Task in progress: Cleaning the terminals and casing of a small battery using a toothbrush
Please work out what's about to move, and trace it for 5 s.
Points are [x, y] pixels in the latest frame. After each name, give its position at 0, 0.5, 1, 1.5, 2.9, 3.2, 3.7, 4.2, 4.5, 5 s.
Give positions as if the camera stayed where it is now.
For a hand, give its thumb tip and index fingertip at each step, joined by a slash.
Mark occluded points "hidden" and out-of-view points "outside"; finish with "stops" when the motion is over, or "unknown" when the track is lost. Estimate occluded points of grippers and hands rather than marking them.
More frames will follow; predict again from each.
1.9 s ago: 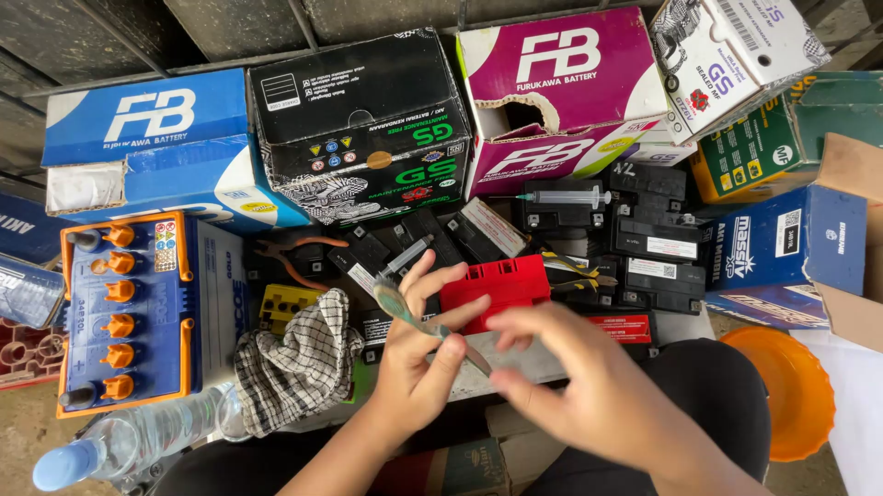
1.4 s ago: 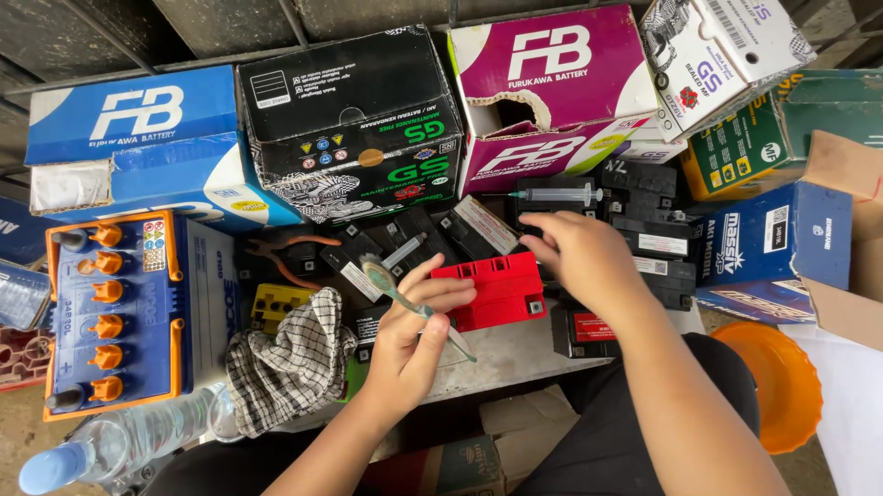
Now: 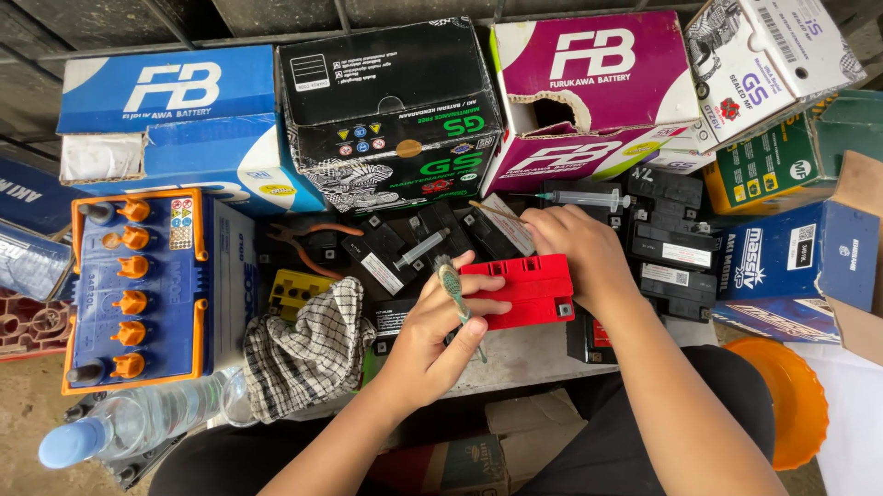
green and white toothbrush: [459, 306] [468, 310] [475, 305] [430, 292] [524, 227] [545, 220] [550, 218] [589, 195] [596, 195] [567, 187]
black-handled screwdriver: [519, 220] [471, 221] [462, 226] [480, 229] stops
small clear syringe: [421, 249] [421, 249] [421, 249] [421, 249] [418, 229] [454, 361] hidden hidden hidden hidden
left hand: [478, 322]/[506, 310] [483, 326]/[508, 313] [486, 327]/[511, 312] [448, 302]/[485, 291] [406, 245]/[410, 223] [440, 373]/[461, 359] [476, 387]/[508, 370] [467, 369]/[491, 345] [540, 388]/[554, 384] [510, 339]/[478, 248]
right hand: [534, 233]/[526, 217] [484, 228]/[477, 225] [468, 228]/[461, 225] [526, 205]/[513, 190] [550, 292]/[535, 260] [558, 285]/[546, 254] [566, 276]/[556, 248] [602, 251]/[592, 222] [615, 243]/[601, 219] [579, 226]/[549, 224]

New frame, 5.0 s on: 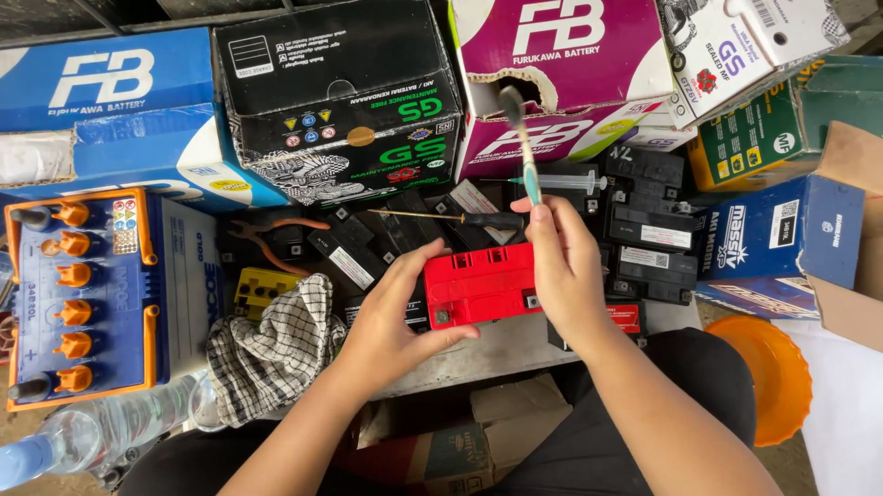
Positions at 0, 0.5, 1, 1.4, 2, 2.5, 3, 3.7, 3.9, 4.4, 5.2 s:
green and white toothbrush: [530, 172] [528, 172] [480, 246] [490, 255] [521, 261] [532, 269] [516, 299] [495, 326] [486, 337] [507, 314] [479, 321]
small red-topped battery: [483, 285] [480, 291] [429, 251] [435, 258] [452, 273] [450, 276] [438, 278] [438, 289] [448, 288] [455, 284] [457, 282]
left hand: [475, 334]/[437, 240] [475, 340]/[438, 262] [429, 300]/[383, 220] [431, 306]/[388, 226] [447, 325]/[413, 243] [447, 327]/[411, 248] [455, 332]/[404, 255] [441, 343]/[397, 261] [452, 343]/[406, 271] [455, 339]/[412, 261] [455, 337]/[418, 269]
right hand: [542, 213]/[513, 212] [534, 216]/[511, 206] [521, 256]/[498, 239] [523, 260]/[500, 249] [552, 271]/[524, 254] [565, 284]/[533, 262] [536, 344]/[526, 296] [506, 374]/[501, 328] [507, 387]/[495, 340] [517, 366]/[514, 319] [497, 374]/[484, 325]

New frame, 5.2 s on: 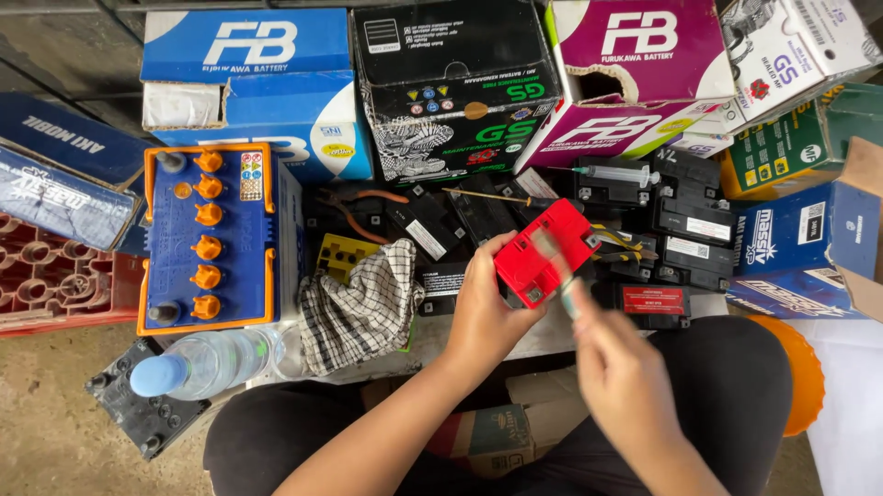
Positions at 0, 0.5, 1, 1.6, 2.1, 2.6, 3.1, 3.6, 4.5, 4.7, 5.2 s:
green and white toothbrush: [568, 285] [547, 304] [584, 276] [572, 282] [581, 274] [637, 262] [610, 215] [630, 267] [600, 283] [595, 288] [577, 294]
small red-topped battery: [545, 252] [547, 252] [545, 253] [545, 254] [545, 255] [549, 247] [553, 254] [564, 262] [549, 266] [557, 263] [538, 249]
left hand: [541, 302]/[513, 237] [551, 299]/[510, 233] [549, 299]/[512, 240] [542, 305]/[516, 240] [550, 302]/[513, 240] [543, 294]/[525, 224] [528, 299]/[528, 193] [570, 333]/[512, 213] [583, 329]/[529, 225] [579, 319]/[523, 234] [539, 302]/[505, 206]
right hand: [583, 334]/[576, 287] [567, 349]/[554, 304] [601, 327]/[593, 278] [588, 338]/[582, 285] [600, 324]/[585, 273] [645, 307]/[642, 260] [593, 242]/[584, 221] [592, 290]/[596, 290] [588, 309]/[575, 274] [593, 310]/[574, 273] [576, 322]/[572, 293]

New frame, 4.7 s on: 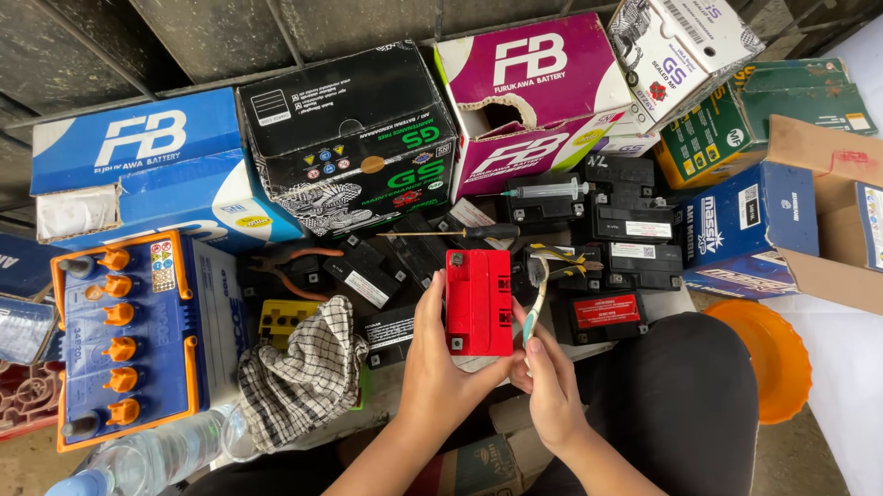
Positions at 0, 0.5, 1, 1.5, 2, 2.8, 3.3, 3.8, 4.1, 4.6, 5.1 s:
green and white toothbrush: [533, 314] [514, 325] [506, 351] [504, 350] [508, 355] [531, 369] [542, 370] [543, 345] [539, 350] [533, 347] [534, 355]
small red-topped battery: [479, 302] [457, 291] [456, 287] [461, 291] [464, 292] [475, 299] stops
left hand: [513, 354]/[437, 278] [467, 344]/[417, 253] [461, 339]/[423, 257] [469, 344]/[431, 261] [466, 346]/[433, 261] [472, 358]/[451, 268] stops
right hand: [531, 339]/[512, 301] [515, 355]/[510, 323] [512, 375]/[509, 351] [508, 369]/[505, 346] [511, 374]/[513, 352] [534, 387]/[533, 358] [544, 387]/[548, 365] [548, 366]/[549, 343] [543, 372]/[543, 348] [533, 371]/[537, 346] [535, 379]/[537, 354]

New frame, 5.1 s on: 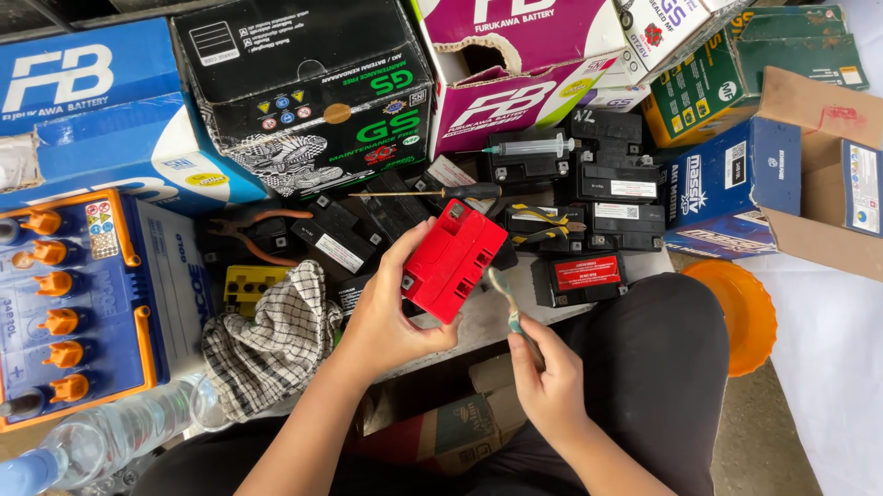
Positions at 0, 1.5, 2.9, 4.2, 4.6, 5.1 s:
green and white toothbrush: [515, 318] [485, 325] [503, 336] [510, 329] [508, 327] [509, 309]
left hand: [451, 322]/[425, 225] [457, 320]/[410, 214] [463, 319]/[412, 217] stops
right hand: [515, 342]/[517, 318] [504, 357]/[491, 321] [514, 358]/[509, 329] [518, 350]/[515, 330] [517, 348]/[516, 327] [518, 338]/[513, 313]

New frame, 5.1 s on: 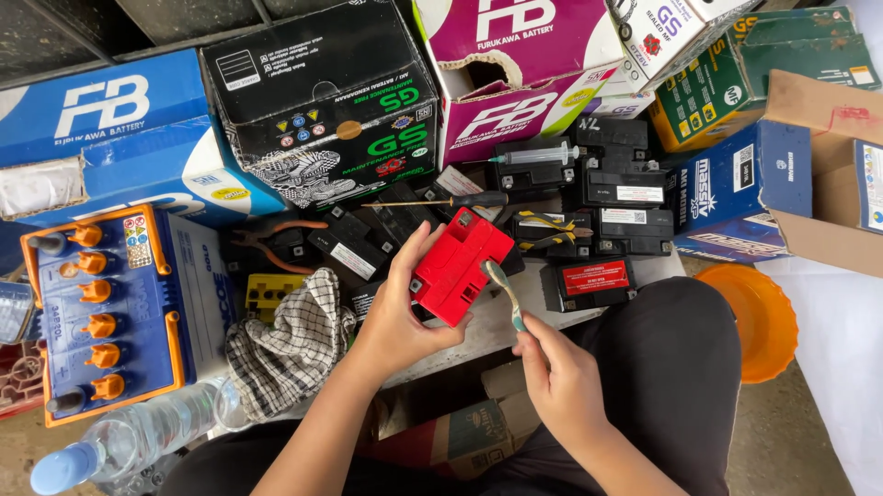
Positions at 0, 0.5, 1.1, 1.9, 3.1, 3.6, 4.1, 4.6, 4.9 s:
green and white toothbrush: [516, 313] [524, 313] [513, 296] [513, 235] [531, 205] [548, 210] [524, 265] [479, 321] [474, 319]
left hand: [466, 322]/[425, 225] [466, 322]/[426, 223] [463, 323]/[426, 223] [468, 323]/[427, 219] [448, 328]/[433, 214] [449, 328]/[434, 213] [458, 324]/[421, 209] [461, 321]/[404, 208] [466, 332]/[415, 220]
right hand: [525, 341]/[520, 316] [527, 339]/[526, 315] [518, 318]/[517, 296] [535, 250]/[518, 232] [565, 208]/[541, 191] [575, 216]/[553, 203] [538, 295]/[532, 252] [509, 351]/[484, 312] [502, 350]/[481, 312]

